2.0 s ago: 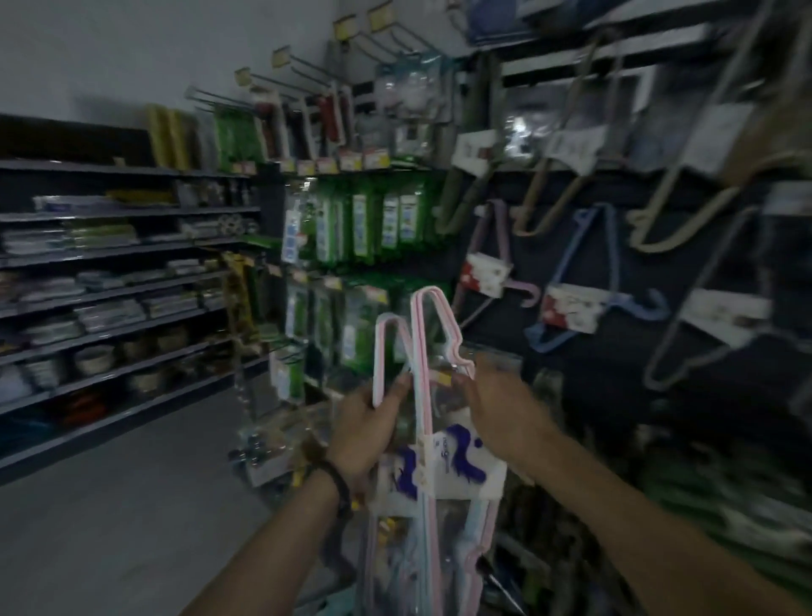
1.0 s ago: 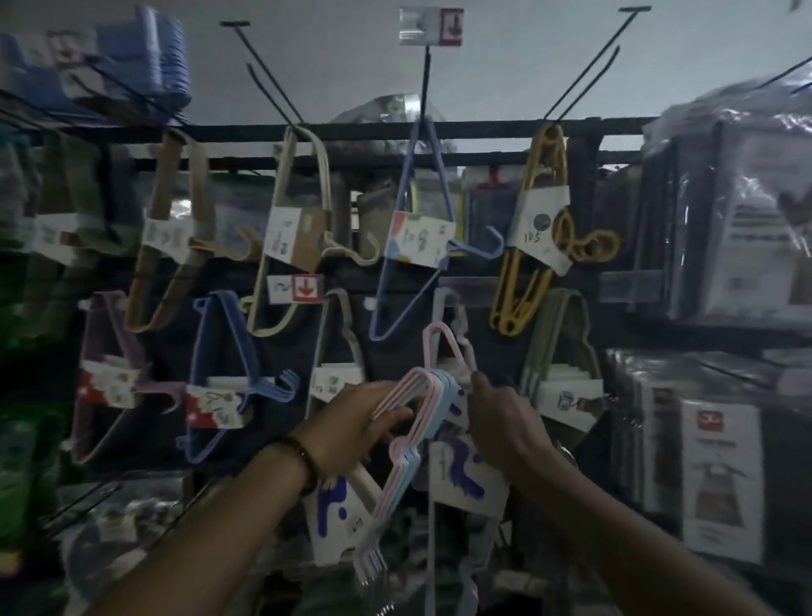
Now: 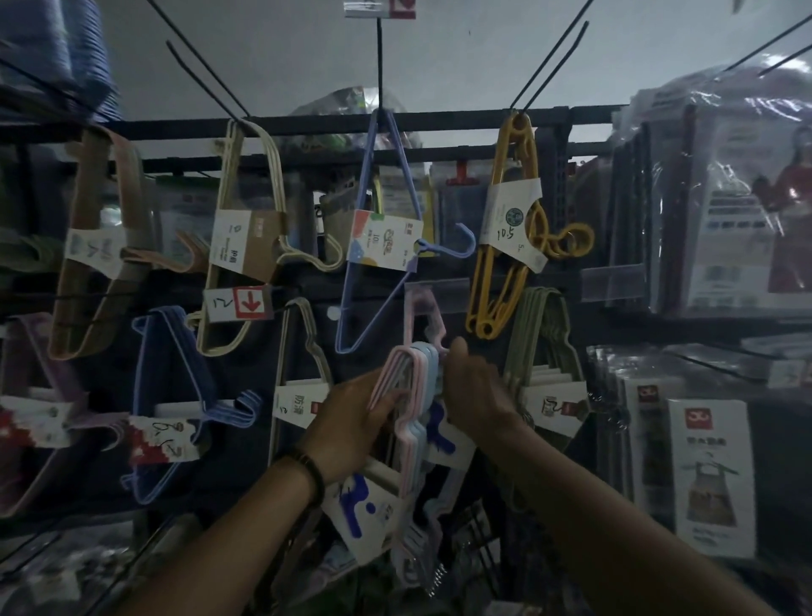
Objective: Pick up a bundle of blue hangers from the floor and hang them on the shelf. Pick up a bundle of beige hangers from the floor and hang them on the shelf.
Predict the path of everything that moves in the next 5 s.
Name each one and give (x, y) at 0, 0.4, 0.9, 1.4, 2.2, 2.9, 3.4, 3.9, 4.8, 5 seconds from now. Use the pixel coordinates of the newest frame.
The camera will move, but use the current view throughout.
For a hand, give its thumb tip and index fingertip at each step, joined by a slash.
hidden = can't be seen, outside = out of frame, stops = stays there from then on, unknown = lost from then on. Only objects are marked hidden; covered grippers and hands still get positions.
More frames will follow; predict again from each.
pastel pink and blue hanger bundle: (444, 429) (435, 415) (425, 358) hidden hidden hidden hidden hidden hidden hidden
pastel pink and blue hanger bundle: (381, 489) (365, 501) (383, 498) (427, 454) (419, 426) (427, 424) (426, 423) hidden hidden hidden
left hand: (397, 386)/(411, 392) (377, 392)/(386, 397) (391, 373)/(401, 378) (417, 420)/(393, 351) (405, 418)/(396, 349) (408, 455)/(406, 396) outside unknown
right hand: (451, 372)/(453, 355) (454, 375)/(467, 353) (392, 416)/(414, 382) (457, 394)/(457, 369) (452, 382)/(455, 372) (444, 394)/(461, 377) outside unknown

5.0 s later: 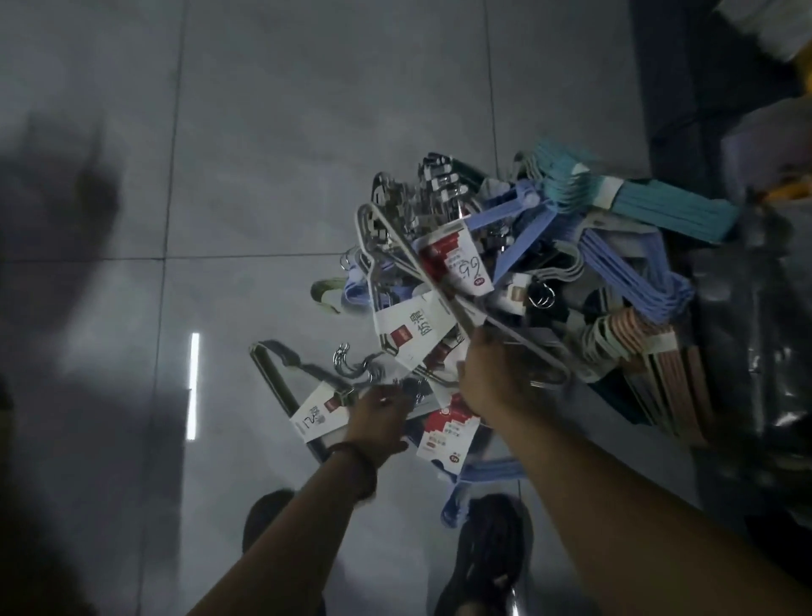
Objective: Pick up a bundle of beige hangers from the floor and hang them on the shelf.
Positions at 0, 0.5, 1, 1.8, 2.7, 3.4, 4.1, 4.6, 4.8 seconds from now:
beige hanger bundle: (419, 320) (400, 344) (350, 412) (397, 394) hidden hidden hidden hidden hidden
beige hanger bundle: (447, 345) (447, 345) (440, 342) (411, 374) hidden hidden hidden hidden hidden
left hand: (415, 395)/(410, 395) (409, 374)/(414, 364) (357, 437)/(364, 428) (393, 419)/(414, 410) unknown
right hand: (462, 366)/(481, 341) (460, 390)/(464, 387) (457, 332)/(480, 309) (457, 358)/(441, 374) unknown

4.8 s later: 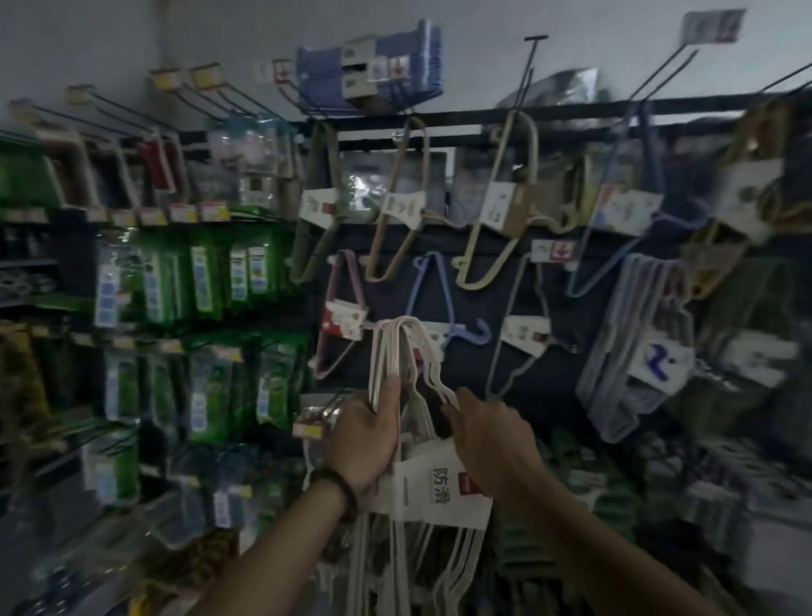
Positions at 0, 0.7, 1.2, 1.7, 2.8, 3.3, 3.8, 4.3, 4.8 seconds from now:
beige hanger bundle: (438, 480) (556, 379) (565, 358) (550, 353) (546, 317) (546, 317) (546, 317) hidden hidden
beige hanger bundle: (396, 472) (488, 392) (527, 377) (523, 376) (528, 370) (552, 359) (550, 351) (537, 339) (527, 335)
left hand: (392, 371)/(391, 435) (496, 333)/(500, 335) (537, 322)/(551, 297) (534, 321)/(527, 307) (513, 306)/(514, 316) (530, 317)/(525, 287) (535, 320)/(526, 277) (523, 372)/(526, 345) (447, 448)/(444, 448)
right hand: (446, 402)/(461, 415) (566, 331)/(569, 332) (573, 319)/(578, 314) (558, 329)/(563, 319) (537, 325)/(539, 318) (560, 307)/(563, 306) (563, 311)/(563, 306) (544, 313)/(547, 303) (475, 370)/(480, 363)

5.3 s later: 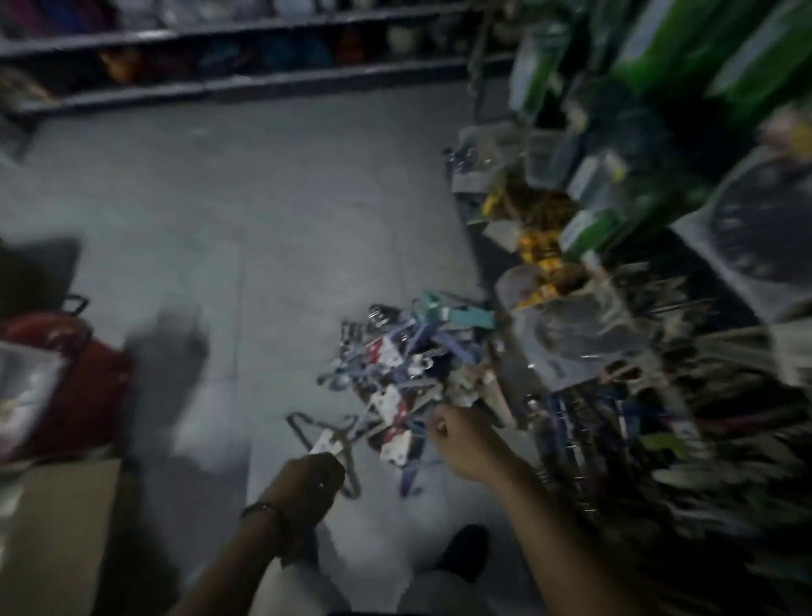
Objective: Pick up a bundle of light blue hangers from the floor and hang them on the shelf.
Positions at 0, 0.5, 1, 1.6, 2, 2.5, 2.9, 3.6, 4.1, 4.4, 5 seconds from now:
light blue hanger bundle with red and white label: (403, 447) (403, 447) (401, 447) (342, 473) (311, 456) (304, 444) (295, 447) (285, 427) (304, 446) (306, 451) (277, 466)
right hand: (432, 424)/(443, 440) (350, 468)/(354, 470) (389, 473)/(405, 463) (331, 509)/(342, 505) (352, 454)/(369, 460) (345, 452)/(346, 466) (336, 449)/(337, 462) (313, 430)/(314, 441) (301, 437)/(306, 442) (303, 448)/(309, 453) (322, 463)/(337, 464)

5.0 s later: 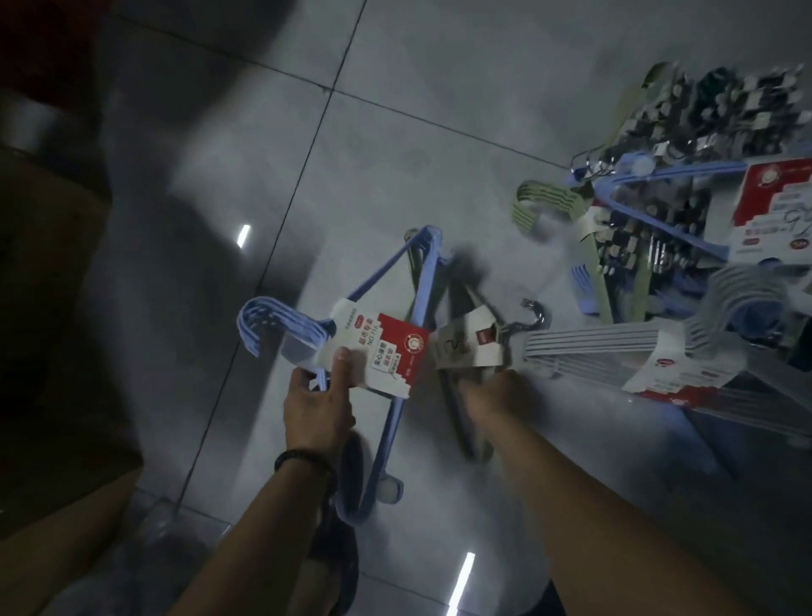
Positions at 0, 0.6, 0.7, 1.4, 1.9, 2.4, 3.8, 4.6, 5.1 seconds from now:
light blue hanger bundle with red and white label: (377, 352) (333, 377) (336, 370) hidden hidden hidden hidden hidden hidden
olive green hanger bundle: (466, 343) (479, 322) (526, 316) hidden hidden hidden hidden hidden hidden
left hand: (344, 350)/(339, 367) (297, 375)/(297, 403) (299, 369)/(288, 391) unknown
right hand: (455, 374)/(477, 385) (492, 353)/(497, 359) (555, 351)/(562, 348) unknown

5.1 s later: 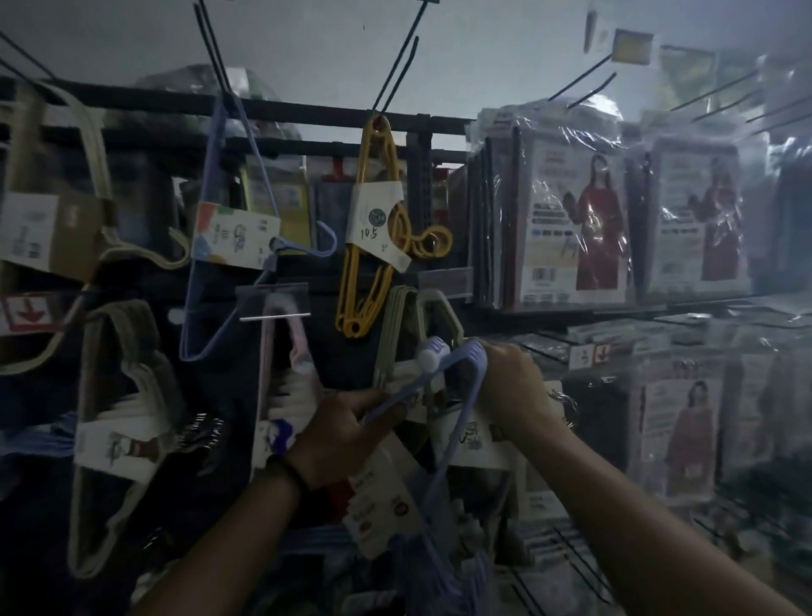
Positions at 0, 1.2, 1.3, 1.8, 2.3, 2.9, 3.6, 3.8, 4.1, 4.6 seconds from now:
light blue hanger bundle with red and white label: (396, 495) (387, 463) (383, 464) (261, 508) outside outside outside outside outside outside
olive green hanger bundle: (467, 432) (422, 389) (423, 389) (427, 387) hidden hidden hidden hidden hidden hidden
left hand: (406, 399)/(417, 393) (364, 374)/(376, 364) (358, 376)/(369, 371) (192, 423)/(209, 407) outside outside outside outside outside outside
right hand: (472, 368)/(471, 360) (443, 351)/(439, 349) (439, 349)/(439, 351) (259, 429)/(278, 379) outside outside outside outside outside outside

